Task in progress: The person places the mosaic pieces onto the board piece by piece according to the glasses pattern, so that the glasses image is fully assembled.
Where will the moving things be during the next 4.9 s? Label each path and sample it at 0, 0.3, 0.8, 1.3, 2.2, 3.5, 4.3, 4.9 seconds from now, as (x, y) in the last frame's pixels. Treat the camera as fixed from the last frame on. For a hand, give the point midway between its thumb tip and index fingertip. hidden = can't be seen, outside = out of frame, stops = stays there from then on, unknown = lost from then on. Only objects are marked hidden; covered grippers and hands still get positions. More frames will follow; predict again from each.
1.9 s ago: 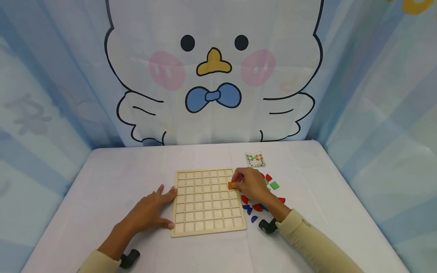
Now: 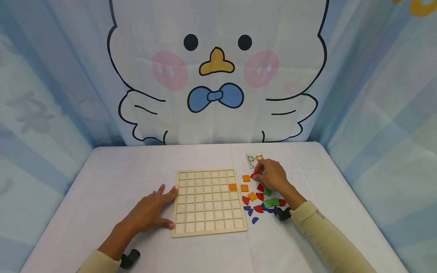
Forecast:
red quarter-circle tile: (254, 175) (254, 176) (242, 175) (232, 178) stops
orange square tile: (247, 178) (247, 178) hidden hidden hidden (237, 177) (223, 179) (223, 180)
right hand: (255, 174) (254, 174) (244, 175) (235, 177) (236, 176) (239, 175) (225, 177) (233, 174)

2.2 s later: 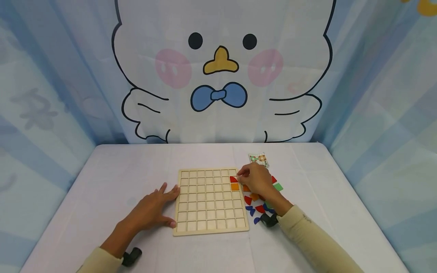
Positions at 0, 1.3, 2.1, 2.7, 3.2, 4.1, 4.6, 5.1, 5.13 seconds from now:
orange square tile: hidden (239, 177) (225, 179) stops
red quarter-circle tile: hidden hidden (266, 178) hidden hidden (259, 179) (252, 178) (244, 175) (243, 175)
right hand: (238, 176) (241, 175) (227, 177) (235, 174) (258, 173) (260, 178) (253, 177) (245, 175) (244, 174)

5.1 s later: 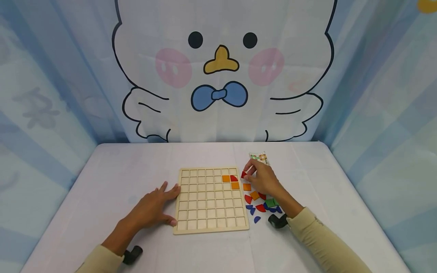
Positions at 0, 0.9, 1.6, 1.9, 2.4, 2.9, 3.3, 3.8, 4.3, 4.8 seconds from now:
red quarter-circle tile: (244, 174) (228, 175) (223, 175) (221, 174) (219, 178) stops
orange square tile: (247, 187) (247, 187) (247, 187) (247, 187) (247, 187) (247, 187) (247, 187) (247, 187) (246, 186) (236, 182)
right hand: (245, 174) (229, 175) (225, 175) (222, 173) (219, 176) (219, 177) (229, 176) (248, 180) (247, 185) (239, 179)

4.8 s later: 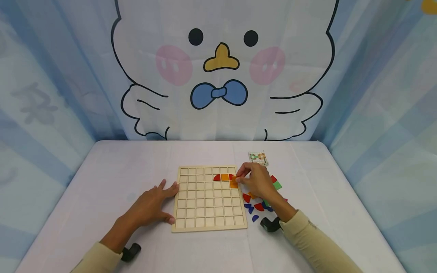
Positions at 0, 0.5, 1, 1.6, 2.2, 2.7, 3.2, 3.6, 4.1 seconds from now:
orange square tile: (235, 180) (220, 184) stops
red quarter-circle tile: (247, 198) (247, 198) (247, 198) (247, 198) (246, 197) (245, 194) (236, 188) (223, 189) (217, 193)
right hand: (238, 178) (223, 182) (219, 182) (230, 181) (247, 195) (246, 194) (237, 187) (225, 188) (219, 190)

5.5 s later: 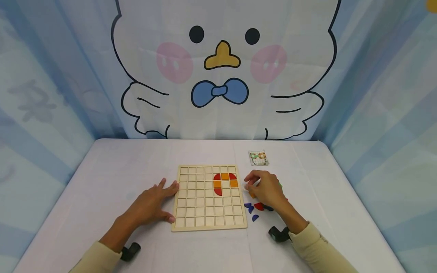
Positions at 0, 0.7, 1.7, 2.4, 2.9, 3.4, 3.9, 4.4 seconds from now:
orange square tile: (252, 194) (253, 194) (230, 192) (226, 192) stops
right hand: (246, 184) (254, 192) (233, 190) (229, 190) (242, 183) (259, 183) stops

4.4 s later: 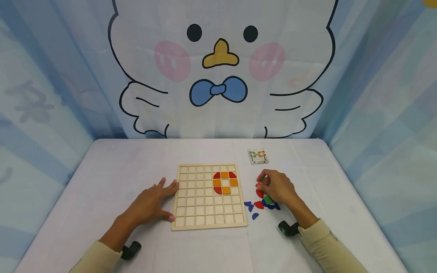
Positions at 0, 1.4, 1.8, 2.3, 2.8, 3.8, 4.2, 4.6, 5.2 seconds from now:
red quarter-circle tile: (259, 184) (235, 189) stops
right hand: (258, 184) (236, 186) (235, 188) (245, 184) (257, 187) (257, 192) (257, 193) (256, 193) (253, 194)

